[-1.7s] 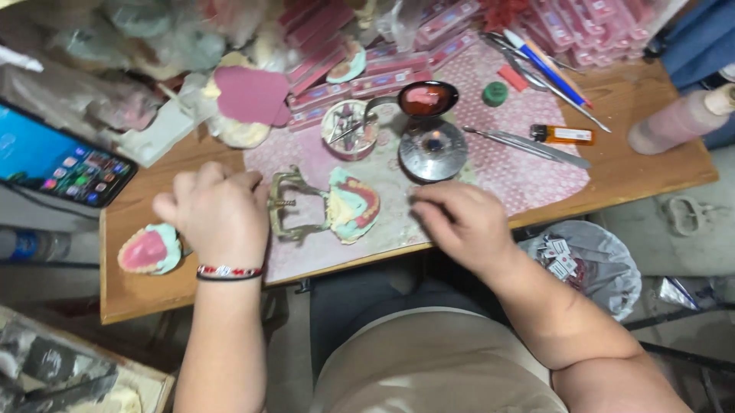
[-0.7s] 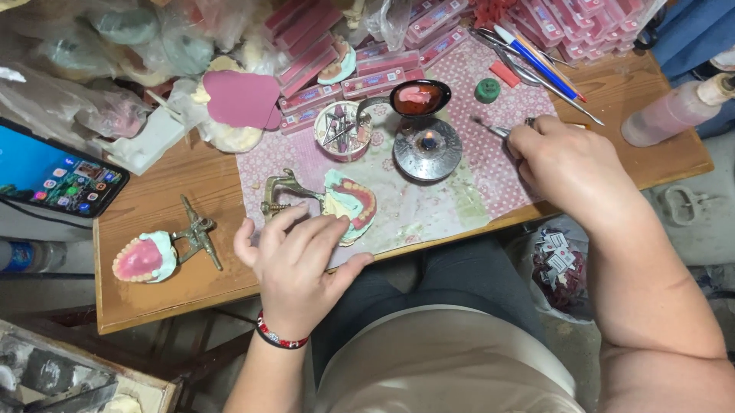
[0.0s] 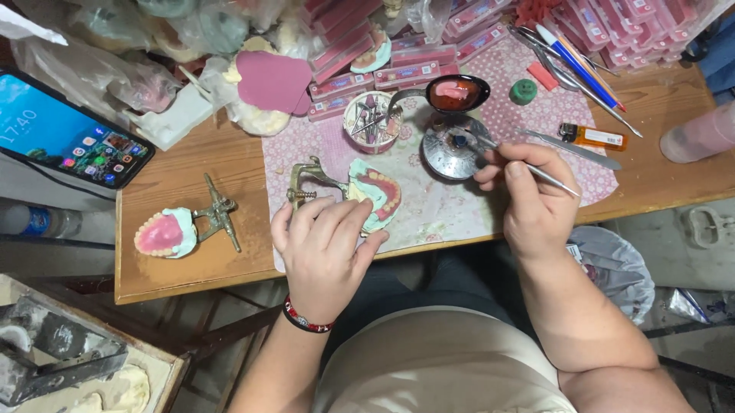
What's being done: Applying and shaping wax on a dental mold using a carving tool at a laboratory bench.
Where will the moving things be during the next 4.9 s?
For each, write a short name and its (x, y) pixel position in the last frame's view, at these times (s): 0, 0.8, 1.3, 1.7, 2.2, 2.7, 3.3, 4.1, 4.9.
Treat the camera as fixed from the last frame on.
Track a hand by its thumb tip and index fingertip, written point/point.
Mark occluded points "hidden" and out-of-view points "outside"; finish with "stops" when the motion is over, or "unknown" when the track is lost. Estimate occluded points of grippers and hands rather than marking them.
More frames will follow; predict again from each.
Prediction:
metal wax carving tool: (526, 166) (519, 177) (436, 196) (484, 231) (526, 238) (515, 198) (437, 251) (429, 255) (411, 266)
right hand: (512, 164)/(502, 153) (528, 180)/(503, 168) (410, 236)/(429, 218) (451, 253)/(473, 256) (502, 242)/(496, 219) (503, 186)/(477, 172) (410, 241)/(427, 246) (405, 238)/(417, 251) (396, 240)/(404, 255)

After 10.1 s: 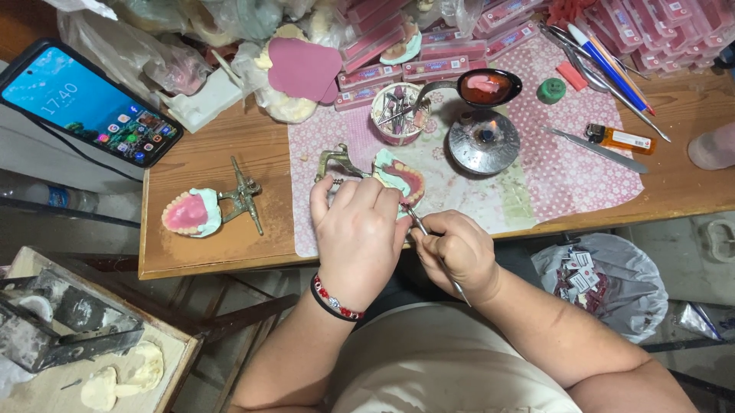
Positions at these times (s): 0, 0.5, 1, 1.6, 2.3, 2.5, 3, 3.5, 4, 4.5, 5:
metal wax carving tool: (440, 256) (444, 255) (458, 209) (467, 197) (568, 83) (573, 77) (583, 87) (581, 155) (562, 158) (565, 164) (569, 167)
left hand: (402, 220)/(394, 199) (404, 220)/(394, 202) (408, 223)/(390, 194) (365, 205)/(359, 195) (334, 202)/(331, 189) (332, 202)/(330, 187) (329, 199)/(326, 184) (308, 193)/(316, 200) (313, 190)/(325, 212) (335, 190)/(322, 183) (365, 210)/(333, 171)
right hand: (420, 229)/(426, 242) (420, 233)/(429, 245) (440, 198)/(452, 203) (463, 190)/(459, 190) (523, 69)/(554, 77) (518, 74)/(560, 71) (580, 85)/(587, 28) (555, 158)/(555, 145) (536, 161)/(542, 149) (556, 157)/(579, 170) (595, 166)/(588, 176)

